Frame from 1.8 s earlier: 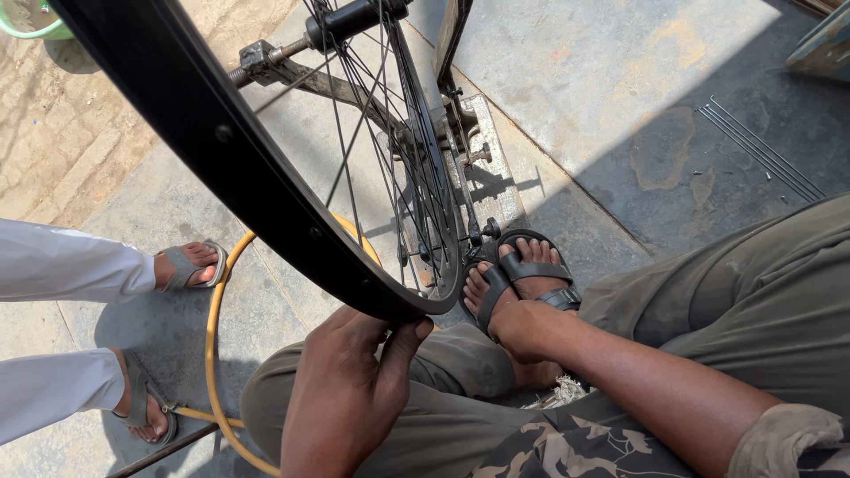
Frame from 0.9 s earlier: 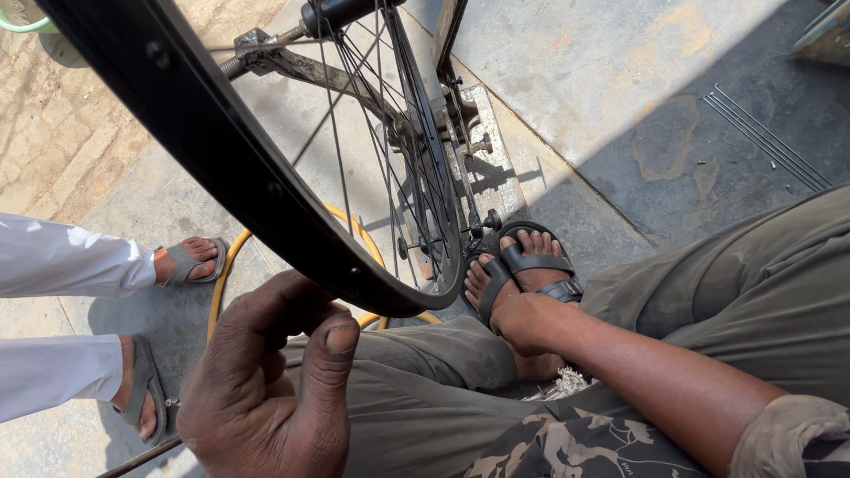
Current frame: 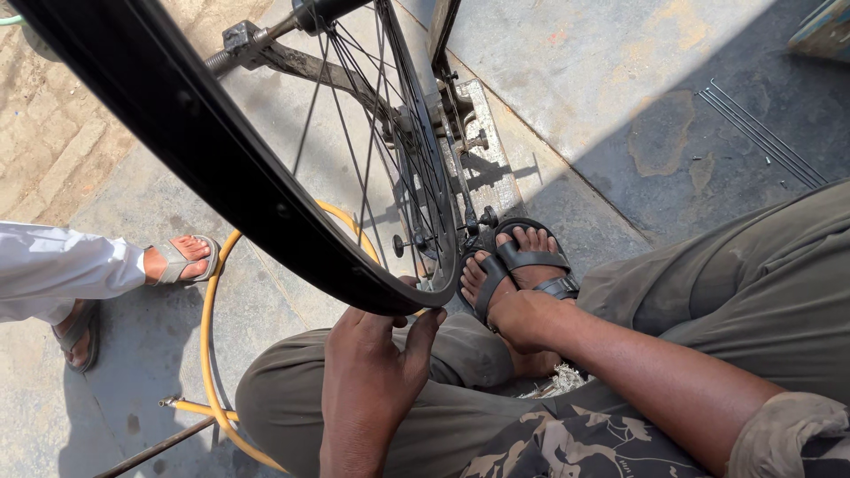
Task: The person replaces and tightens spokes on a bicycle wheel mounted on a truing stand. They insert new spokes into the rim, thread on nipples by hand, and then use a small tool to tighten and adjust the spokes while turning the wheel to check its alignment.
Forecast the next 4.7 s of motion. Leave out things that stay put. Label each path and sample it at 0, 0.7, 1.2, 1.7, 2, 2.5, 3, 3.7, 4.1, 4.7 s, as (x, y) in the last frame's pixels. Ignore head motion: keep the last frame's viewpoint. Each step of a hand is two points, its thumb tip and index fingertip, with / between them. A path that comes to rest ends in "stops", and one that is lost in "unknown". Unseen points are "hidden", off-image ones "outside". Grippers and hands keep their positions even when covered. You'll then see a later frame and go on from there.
black spoked bicycle wheel: (305, 137) (302, 138) (307, 128) (297, 132) (295, 135) (298, 138) (300, 136) (285, 122) (286, 128) (299, 133)
left hand: (435, 317)/(417, 298) (431, 303)/(431, 274) (266, 333)/(247, 282) (311, 320)/(285, 276) (318, 326)/(289, 274) (320, 323)/(291, 275) (320, 325)/(287, 276) (406, 304)/(398, 286) (343, 342)/(316, 278) (413, 295)/(398, 279)
right hand: (513, 335)/(507, 334) (493, 300)/(483, 254) (519, 329)/(513, 330) (495, 285)/(501, 252) (488, 267)/(502, 231) (489, 269)/(502, 232) (488, 271)/(503, 230) (507, 320)/(502, 320) (502, 318)/(496, 309) (501, 323)/(493, 289)

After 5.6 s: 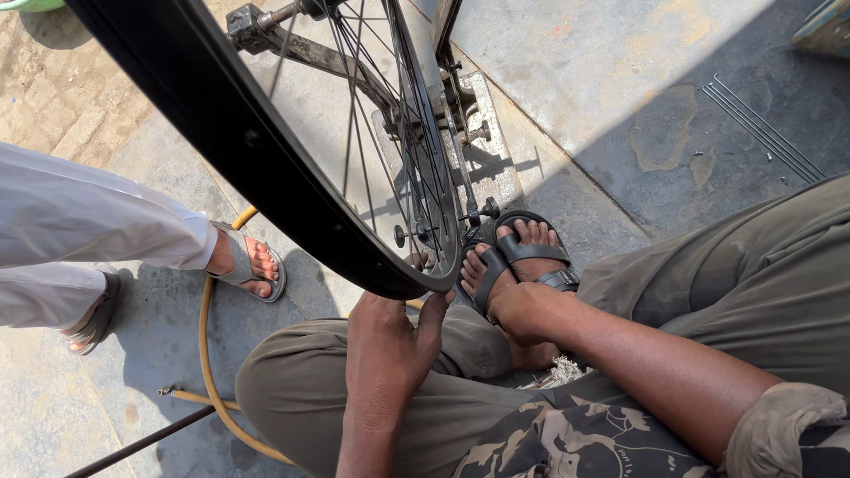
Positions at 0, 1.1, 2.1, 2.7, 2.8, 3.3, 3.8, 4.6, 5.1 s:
black spoked bicycle wheel: (316, 129) (326, 119) (379, 90) (347, 140) (310, 158) (299, 181) (298, 184) (288, 197) (293, 193)
round metal spoke wrench: hidden hidden (512, 234) (471, 235) (456, 237) (444, 254) stops
left hand: (445, 295)/(423, 262) (393, 273)/(373, 267) (420, 305)/(412, 285) (426, 303)/(421, 286) (424, 299)/(420, 283) (439, 301)/(419, 278) (434, 302)/(425, 283) (454, 265)/(441, 251) (433, 248)/(440, 252)
right hand: (487, 274)/(503, 227) (487, 265)/(503, 233) (508, 235)/(489, 211) (471, 224)/(465, 217) (459, 230)/(455, 220) (445, 250)/(439, 239) (431, 259)/(445, 249) (461, 263)/(451, 246) (453, 264)/(458, 254)

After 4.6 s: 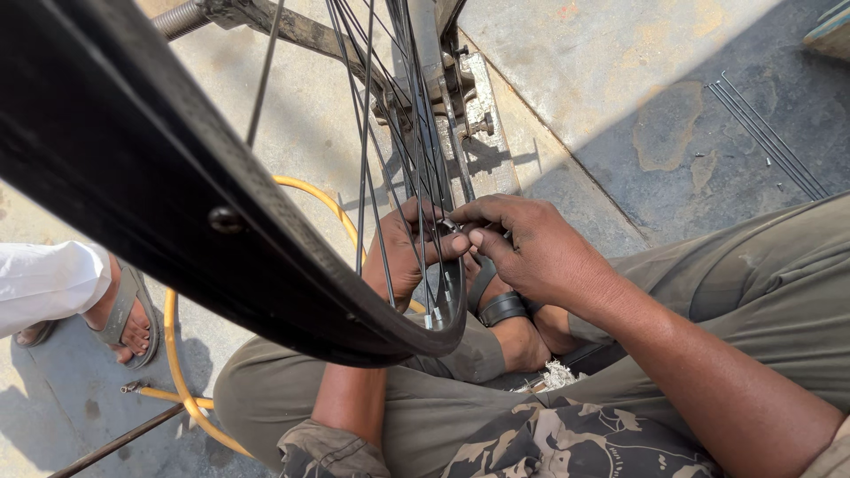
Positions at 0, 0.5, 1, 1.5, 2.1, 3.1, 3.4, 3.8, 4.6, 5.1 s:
black spoked bicycle wheel: (279, 159) (284, 154) (269, 126) (267, 110) (278, 113) (304, 112) (299, 114) (289, 123) (345, 113) (375, 111)
left hand: (466, 240)/(449, 223) (441, 220)/(447, 224) (437, 227)/(435, 214) (444, 214)/(424, 220) (423, 221)/(428, 220) (441, 224)/(431, 214) (434, 212)/(430, 205) (415, 213)/(432, 209) (404, 250)/(407, 248) (360, 256)/(351, 215)
right hand: (473, 237)/(461, 218) (463, 237)/(467, 227) (493, 176)/(500, 173) (457, 227)/(455, 208) (445, 233)/(449, 222) (450, 227)/(449, 215) (453, 226)/(446, 212) (451, 231)/(447, 211) (468, 284)/(471, 258) (473, 298)/(467, 260)

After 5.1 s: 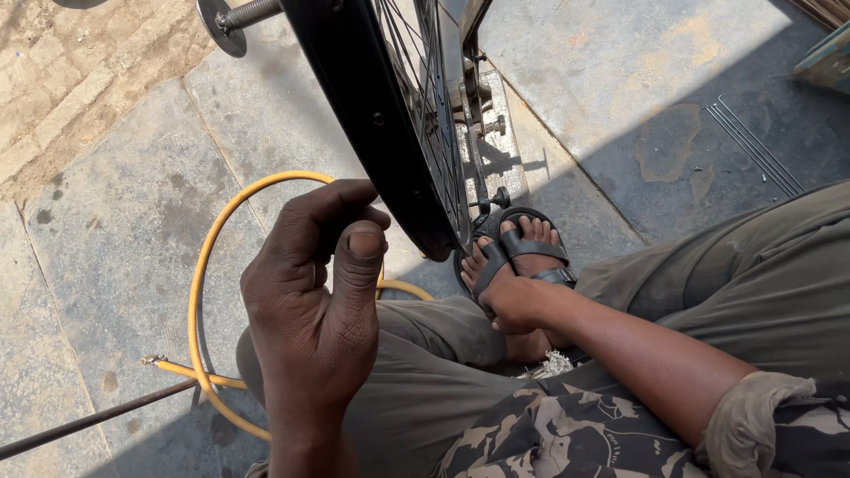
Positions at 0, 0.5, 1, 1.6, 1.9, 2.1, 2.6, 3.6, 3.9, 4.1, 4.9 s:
black spoked bicycle wheel: (392, 113) (384, 116) (375, 108) (391, 84) (382, 88) (370, 91) (374, 89) (356, 88) stops
left hand: (379, 226)/(372, 197) (431, 263)/(419, 256) (430, 280)/(417, 267) (371, 230)/(349, 206) (449, 267)/(440, 255) (463, 291)/(452, 270) (452, 282)/(437, 262) (464, 285)/(449, 266) (459, 273)/(447, 265) (461, 274)/(448, 268) (467, 274)/(450, 252)
right hand: (483, 304)/(478, 268) (490, 296)/(479, 252) (489, 297)/(475, 244) (488, 272)/(513, 226) (490, 278)/(506, 227) stops

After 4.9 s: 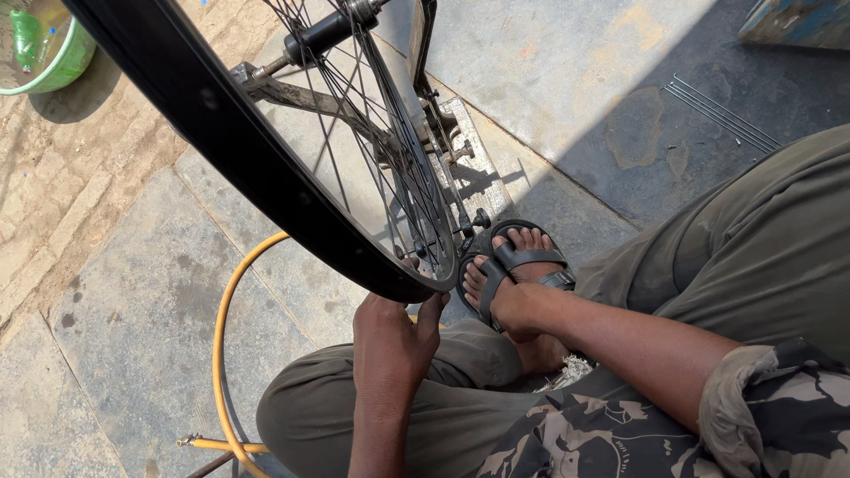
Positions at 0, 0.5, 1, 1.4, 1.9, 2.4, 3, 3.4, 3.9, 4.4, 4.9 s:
left hand: (443, 296)/(425, 277) (443, 295)/(431, 282) (442, 293)/(422, 268) (440, 292)/(423, 267) (437, 292)/(428, 272) (445, 290)/(433, 275) (376, 296)/(380, 281) (328, 284)/(323, 264) (430, 306)/(415, 288) (440, 309)/(422, 285) (427, 289)/(419, 290)
right hand: (483, 294)/(493, 244) (483, 294)/(493, 244) (483, 293)/(493, 243) (482, 291)/(493, 242) (482, 290)/(492, 241) (482, 289)/(493, 240) (492, 276)/(502, 233) (486, 279)/(500, 236) (488, 286)/(500, 240) stops

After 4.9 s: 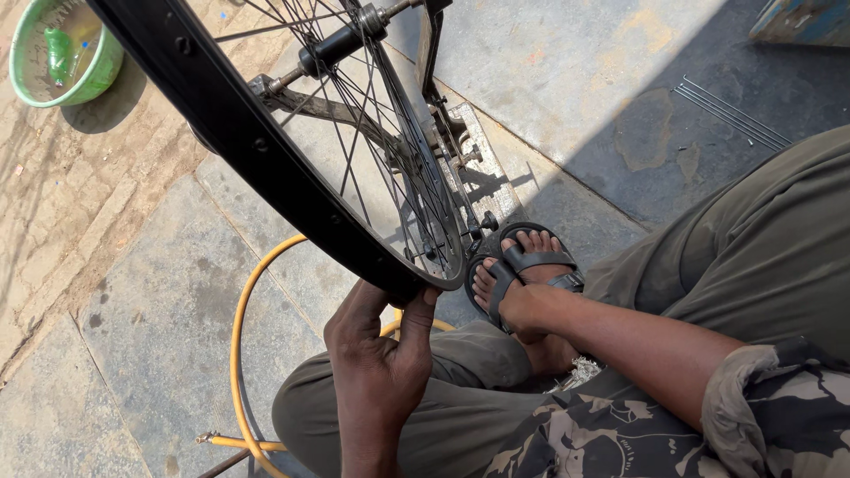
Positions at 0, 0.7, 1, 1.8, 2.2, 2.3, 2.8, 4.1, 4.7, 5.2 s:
black spoked bicycle wheel: (325, 141) (310, 138) (297, 151) (276, 189) (283, 190) (285, 191) (297, 190) (293, 194) (284, 178) (288, 178)
round metal spoke wrench: hidden hidden hidden (482, 301) (448, 256) (449, 254) (445, 256) (441, 262) hidden hidden
left hand: (431, 293)/(423, 293) (413, 286)/(415, 271) (389, 203)/(390, 188) (407, 223)/(398, 200) (406, 240)/(414, 221) (409, 241)/(416, 221) (409, 250)/(419, 231) (421, 250)/(422, 242) (393, 264)/(390, 246) (420, 287)/(412, 268)
right hand: (493, 293)/(507, 240) (498, 287)/(505, 246) (512, 315)/(504, 307) (479, 292)/(467, 287) (447, 253)/(441, 244) (447, 252)/(442, 244) (445, 253)/(441, 245) (443, 262)/(444, 251) (453, 267)/(445, 262) (455, 264)/(443, 261)

